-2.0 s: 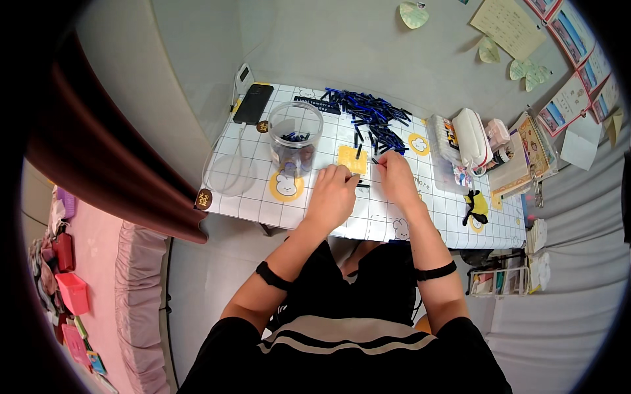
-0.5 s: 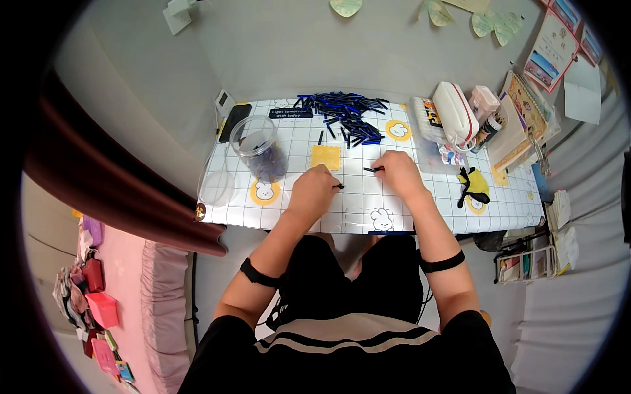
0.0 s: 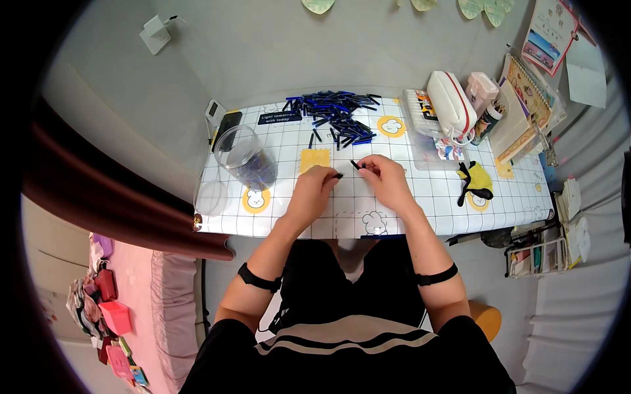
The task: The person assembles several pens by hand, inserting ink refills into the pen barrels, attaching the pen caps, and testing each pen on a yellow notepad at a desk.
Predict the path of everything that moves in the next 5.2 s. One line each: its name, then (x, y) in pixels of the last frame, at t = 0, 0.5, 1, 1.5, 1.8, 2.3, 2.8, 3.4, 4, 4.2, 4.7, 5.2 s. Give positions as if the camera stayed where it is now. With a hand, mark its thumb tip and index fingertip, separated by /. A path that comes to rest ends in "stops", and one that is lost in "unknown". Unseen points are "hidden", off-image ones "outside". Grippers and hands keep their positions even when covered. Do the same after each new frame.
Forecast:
dark ink cartridges: (338, 176) (348, 177) (357, 182) (359, 183) (360, 185) (358, 182) (356, 175) (344, 161) (277, 141) (277, 147) hidden hidden
dark ink cartridges: (356, 165) (355, 177) (364, 183) (366, 182) (367, 184) (365, 182) (364, 174) (350, 160) (286, 138) (287, 143) hidden hidden
left hand: (353, 184)/(351, 176) (363, 179)/(360, 170) (371, 185)/(370, 175) (374, 185)/(374, 173) (374, 186)/(375, 177) (374, 185)/(376, 172) (375, 175)/(373, 167) (364, 162)/(363, 153) (292, 137)/(291, 128) (292, 143)/(291, 135) (293, 150)/(290, 141) (324, 142)/(323, 131)
right hand: (377, 171)/(377, 164) (372, 181)/(374, 171) (378, 184)/(379, 173) (382, 183)/(382, 170) (381, 184)/(383, 173) (380, 182)/(381, 173) (379, 173)/(381, 166) (372, 160)/(369, 152) (306, 132)/(300, 124) (306, 137)/(301, 128) (307, 146)/(302, 137) (347, 125)/(345, 113)

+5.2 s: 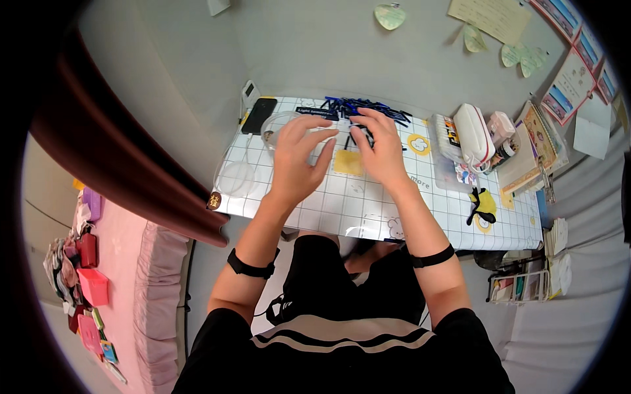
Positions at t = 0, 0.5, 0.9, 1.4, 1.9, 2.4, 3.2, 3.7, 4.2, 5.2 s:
small pile of blue and black ink cartridges: (377, 137) (370, 134) (375, 142) (381, 156) (383, 154) (388, 155) stops
blue ink cartridges: hidden hidden hidden hidden hidden hidden hidden (366, 182) (369, 181) (382, 191)
left hand: (350, 140)/(352, 129) (373, 157)/(367, 134) (374, 167)/(375, 148) (367, 175)/(375, 163) (365, 169)/(373, 158) (365, 169)/(373, 157) (370, 174)/(370, 158) (374, 179)/(373, 155) (372, 171)/(377, 148) (369, 164)/(362, 162)
right hand: (373, 129)/(372, 117) (392, 152)/(398, 132) (387, 164)/(392, 146) (392, 171)/(395, 162) (393, 167)/(395, 161) (387, 174)/(381, 168) (388, 178)/(385, 174) (390, 181)/(386, 177) (391, 183)/(388, 178) (406, 192)/(400, 188)

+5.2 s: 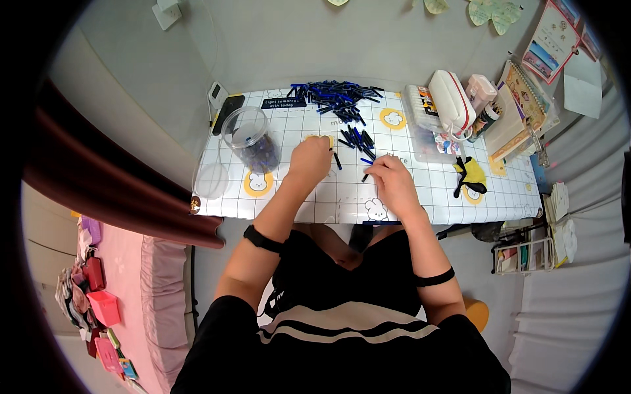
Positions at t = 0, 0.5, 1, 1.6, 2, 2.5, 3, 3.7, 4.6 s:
dark ink cartridges: (336, 160) (340, 162) (343, 164) (337, 162) (342, 168) (342, 176) (340, 174) (346, 173) (269, 127)
blue ink cartridges: (367, 175) (373, 171) (367, 160) (356, 162) (350, 167) (348, 173) (346, 174) (352, 172) (277, 125)
left hand: (351, 150)/(344, 149) (366, 160)/(353, 153) (360, 167)/(356, 159) (356, 167)/(355, 157) (359, 170)/(357, 160) (359, 177)/(356, 167) (357, 176)/(357, 165) (364, 174)/(364, 165) (285, 125)/(281, 113)
right hand: (391, 173)/(385, 170) (391, 174)/(394, 169) (389, 160)/(387, 156) (378, 164)/(372, 156) (367, 167)/(367, 160) (366, 174)/(366, 164) (364, 175)/(363, 163) (370, 171)/(371, 163) (300, 122)/(294, 111)

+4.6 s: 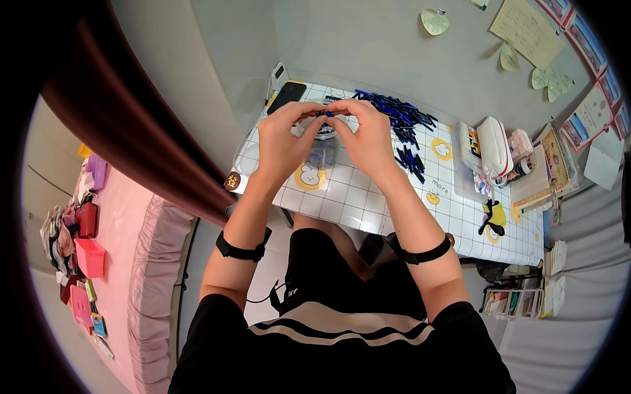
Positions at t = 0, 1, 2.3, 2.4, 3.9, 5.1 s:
left hand: (339, 116)/(338, 103) (386, 143)/(390, 124) (381, 178)/(391, 169) (382, 177)/(390, 167) (388, 173)/(386, 167) (391, 179)/(385, 174)
right hand: (353, 118)/(351, 105) (405, 133)/(409, 122) (411, 184)/(414, 175) (411, 185)/(414, 176) (411, 182)/(414, 172) (421, 181)/(423, 176)

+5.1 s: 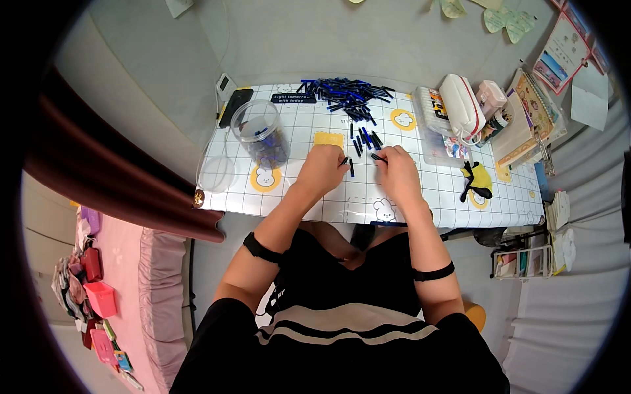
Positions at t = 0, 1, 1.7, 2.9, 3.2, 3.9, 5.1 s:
dark ink cartridges: (344, 162) (358, 160) (358, 158) (350, 165) (350, 165) (351, 166) (289, 120)
dark ink cartridges: (378, 158) (372, 156) (373, 155) (357, 165) (356, 165) (356, 166) (300, 118)
left hand: (366, 165)/(358, 162) (378, 166)/(365, 164) (374, 167)/(366, 164) (364, 169)/(364, 159) (366, 169)/(368, 157) (366, 168)/(367, 159) (307, 121)/(307, 106)
right hand: (397, 161)/(398, 156) (391, 160)/(394, 156) (392, 159)/(397, 154) (373, 169)/(377, 160) (374, 168)/(375, 157) (373, 169)/(375, 155) (325, 116)/(322, 103)

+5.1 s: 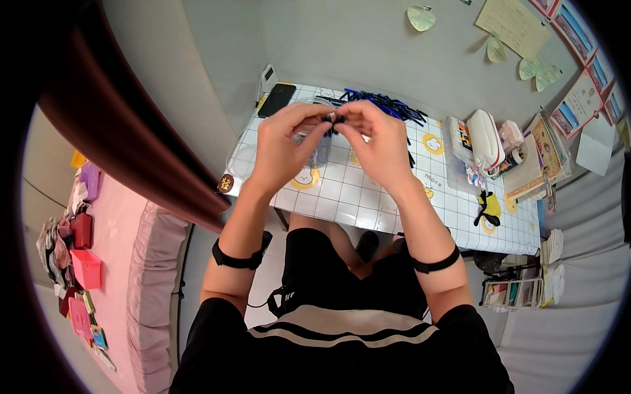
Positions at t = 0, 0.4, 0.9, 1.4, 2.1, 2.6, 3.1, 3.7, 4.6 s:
dark ink cartridges: (327, 118) (312, 117) hidden hidden hidden hidden hidden hidden hidden
dark ink cartridges: (338, 119) (325, 115) hidden hidden hidden hidden hidden hidden hidden
dark ink cartridges: hidden hidden hidden hidden (374, 167) (372, 172) (373, 176) (367, 177) (371, 181)
dark ink cartridges: hidden hidden hidden hidden (384, 155) (392, 170) (395, 167) stops
left hand: (344, 124)/(347, 109) (329, 115)/(331, 105) (330, 125)/(333, 117) (394, 147)/(401, 130) (383, 170)/(388, 162) (390, 175)/(388, 169) (392, 180)/(388, 172) (380, 182)/(379, 174) (383, 188)/(383, 180)
right hand: (362, 122)/(362, 109) (346, 116)/(345, 104) (342, 123)/(340, 111) (415, 125)/(411, 120) (401, 174)/(400, 163) (408, 174)/(409, 168) (410, 173)/(415, 167) stops

